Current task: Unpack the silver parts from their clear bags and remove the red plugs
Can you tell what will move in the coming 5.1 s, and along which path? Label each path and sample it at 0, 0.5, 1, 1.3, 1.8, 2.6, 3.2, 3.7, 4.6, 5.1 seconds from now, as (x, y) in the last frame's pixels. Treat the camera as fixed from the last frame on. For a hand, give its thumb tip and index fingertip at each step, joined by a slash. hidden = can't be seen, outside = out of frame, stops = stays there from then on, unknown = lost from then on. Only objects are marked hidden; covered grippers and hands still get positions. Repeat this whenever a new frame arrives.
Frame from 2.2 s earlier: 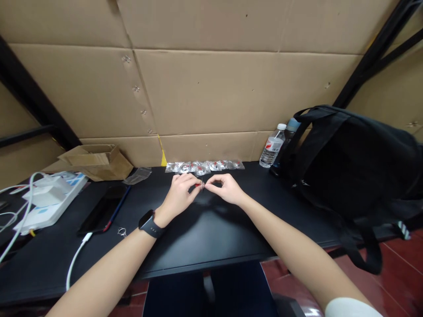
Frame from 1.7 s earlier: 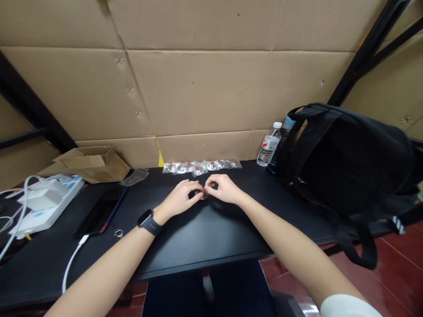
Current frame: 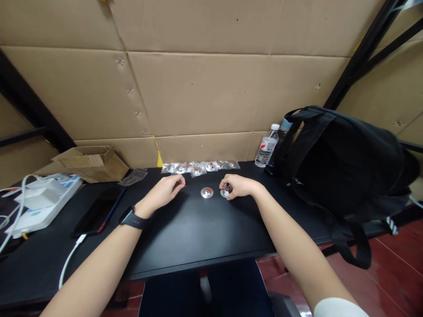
silver metal disc: (226, 190) (212, 176) (194, 182) (196, 182) (203, 198) (214, 193) (203, 188) stops
red loop plug: (183, 185) (189, 184) (190, 182) (193, 182) (197, 186) (191, 184) (197, 186) stops
left hand: (184, 185)/(183, 187) (192, 186)/(191, 186) (194, 182)/(194, 185) (194, 183)/(195, 184) (198, 186)/(198, 188) (193, 186)/(194, 186) (198, 187)/(199, 188) stops
right hand: (229, 200)/(221, 189) (214, 186)/(208, 177) (194, 193)/(196, 178) (194, 193)/(198, 180) (201, 188)/(200, 189) (217, 202)/(210, 191) (205, 197)/(198, 184) (201, 198)/(197, 179) (197, 196)/(199, 174) (200, 188)/(202, 188)

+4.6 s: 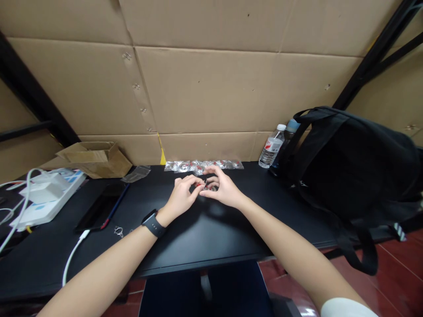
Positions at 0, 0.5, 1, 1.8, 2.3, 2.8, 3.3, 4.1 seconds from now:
silver metal disc: (206, 186) (205, 185) (205, 190) (197, 202) (197, 188) (201, 182) (209, 176) (214, 188)
silver metal disc with red center: (211, 188) (211, 188) (211, 188) (208, 191) (204, 187) (203, 180) (209, 175) (217, 186)
red loop plug: (202, 185) (200, 184) (202, 191) (196, 198) (193, 185) (197, 182) (204, 177) hidden
clear plastic bag: (137, 174) (137, 174) (137, 174) (137, 174) (137, 174) (137, 174) (133, 172) (201, 189)
left hand: (202, 186)/(203, 188) (202, 184)/(202, 187) (205, 196)/(209, 192) (199, 200)/(200, 201) (194, 185)/(195, 189) (199, 181)/(200, 182) (161, 176)/(151, 170) (202, 215)/(211, 201)
right hand: (202, 195)/(204, 173) (204, 187)/(206, 187) (208, 194)/(209, 195) (213, 189)/(210, 189) (209, 185)/(209, 189) (205, 180)/(204, 175) (210, 176)/(208, 169) (217, 197)/(211, 186)

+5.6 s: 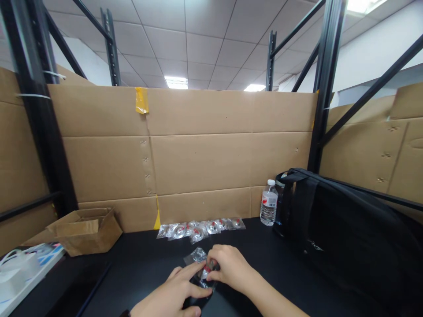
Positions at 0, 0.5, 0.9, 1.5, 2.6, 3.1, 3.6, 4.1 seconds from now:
silver metal disc: (208, 274) (204, 269) (201, 265) (199, 262) (201, 257) (226, 232) (226, 235) (226, 238)
silver metal disc with red center: (208, 274) (205, 269) (202, 264) (200, 262) (201, 257) (226, 232) (226, 235) (226, 238)
clear plastic bag: (199, 266) (202, 279) (200, 270) (199, 262) (201, 260) (226, 232) (227, 235) (226, 239)
left hand: outside/(213, 296) (189, 298)/(203, 296) (195, 274)/(194, 270) (193, 266)/(188, 274) (196, 259)/(198, 257) (195, 273)/(198, 262) (198, 273)/(197, 255) (190, 309)/(189, 277)
right hand: (208, 284)/(209, 268) (203, 280)/(201, 260) (210, 275)/(209, 268) (208, 259)/(208, 256) (202, 265)/(202, 261) (232, 233)/(233, 231) (226, 248)/(224, 240) outside/(229, 287)

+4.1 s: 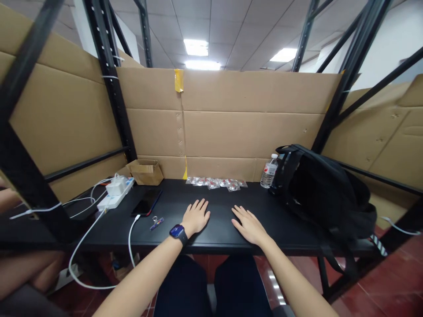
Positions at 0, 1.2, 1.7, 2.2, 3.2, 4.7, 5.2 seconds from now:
silver metal disc: (233, 186) (233, 186) (232, 187) (231, 189) (224, 183) (217, 197) (216, 194)
silver metal disc with red center: (233, 186) (233, 186) (232, 187) (231, 189) (224, 183) (217, 199) (215, 197)
clear plastic bag: (233, 187) (233, 187) (226, 188) (230, 188) (221, 183) (234, 195) (247, 188)
left hand: (210, 212)/(208, 202) (198, 233)/(200, 220) (218, 231)/(222, 228) (215, 189)/(218, 190) (214, 185)/(211, 188) (214, 196)/(212, 200) (214, 192)/(213, 196)
right hand: (233, 220)/(232, 210) (232, 220)/(236, 209) (224, 196)/(219, 193) (232, 194)/(229, 190) (227, 182)/(228, 185) (239, 189)/(237, 186) (217, 201)/(215, 193)

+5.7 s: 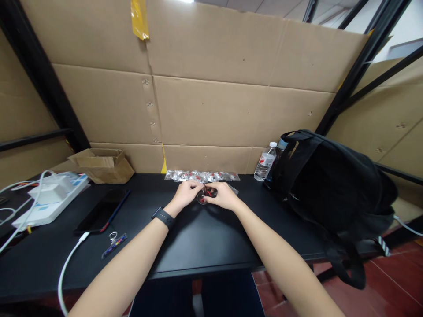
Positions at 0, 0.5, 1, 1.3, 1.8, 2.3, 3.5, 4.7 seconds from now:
silver metal disc: (204, 192) (205, 191) (220, 193) (220, 193) (217, 199) (208, 190) (218, 198) (220, 202)
silver metal disc with red center: (202, 200) (202, 200) (202, 200) (202, 200) (202, 198) (204, 190) (218, 200) (220, 203)
red loop plug: (202, 188) (202, 190) (180, 187) (178, 187) (172, 191) (172, 191) (174, 193) hidden
left hand: (203, 185)/(204, 191) (202, 191)/(203, 193) (177, 186)/(176, 189) (181, 188)/(182, 186) (202, 199)/(203, 202) (207, 191)/(207, 193) (172, 194)/(177, 189) (178, 189)/(181, 184)
right hand: (205, 199)/(203, 191) (204, 200)/(204, 190) (220, 201)/(221, 194) (222, 200)/(219, 191) (216, 200)/(214, 193) (204, 200)/(203, 187) (217, 208)/(216, 196) (240, 193)/(235, 187)

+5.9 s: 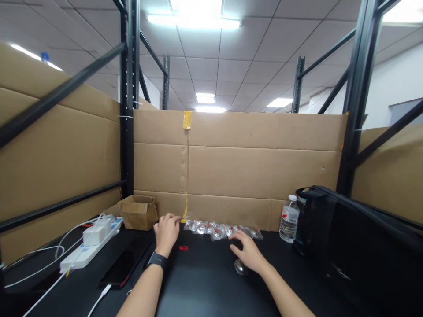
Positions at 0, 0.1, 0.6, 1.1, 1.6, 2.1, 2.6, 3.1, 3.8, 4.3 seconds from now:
clear plastic bag: (177, 220) (175, 221) (166, 228) stops
clear plastic bag: (219, 233) (219, 233) (215, 230) (215, 225) (232, 243) (231, 244) (224, 260) (224, 260) (224, 238) (224, 240)
silver disc pair with red plugs: (219, 232) (219, 232) (215, 230) (215, 224) (231, 237) (233, 239) (231, 250) (227, 249) (218, 249) (218, 249)
left hand: (178, 222)/(182, 220) (168, 228)/(171, 226) (193, 230)/(196, 219) (213, 236)/(217, 227) (228, 241)/(228, 235) (228, 243)/(230, 238) (216, 242)/(218, 231) (224, 245)/(226, 246) (220, 234)/(220, 231) (220, 244)/(222, 240)
right hand: (232, 245)/(228, 239) (226, 247)/(221, 235) (217, 239)/(215, 230) (217, 223)/(216, 225) (233, 238)/(231, 235) (232, 242)/(233, 236) (231, 241)/(231, 235) (228, 243)/(222, 242) (229, 236)/(229, 236) (229, 238)/(230, 233)

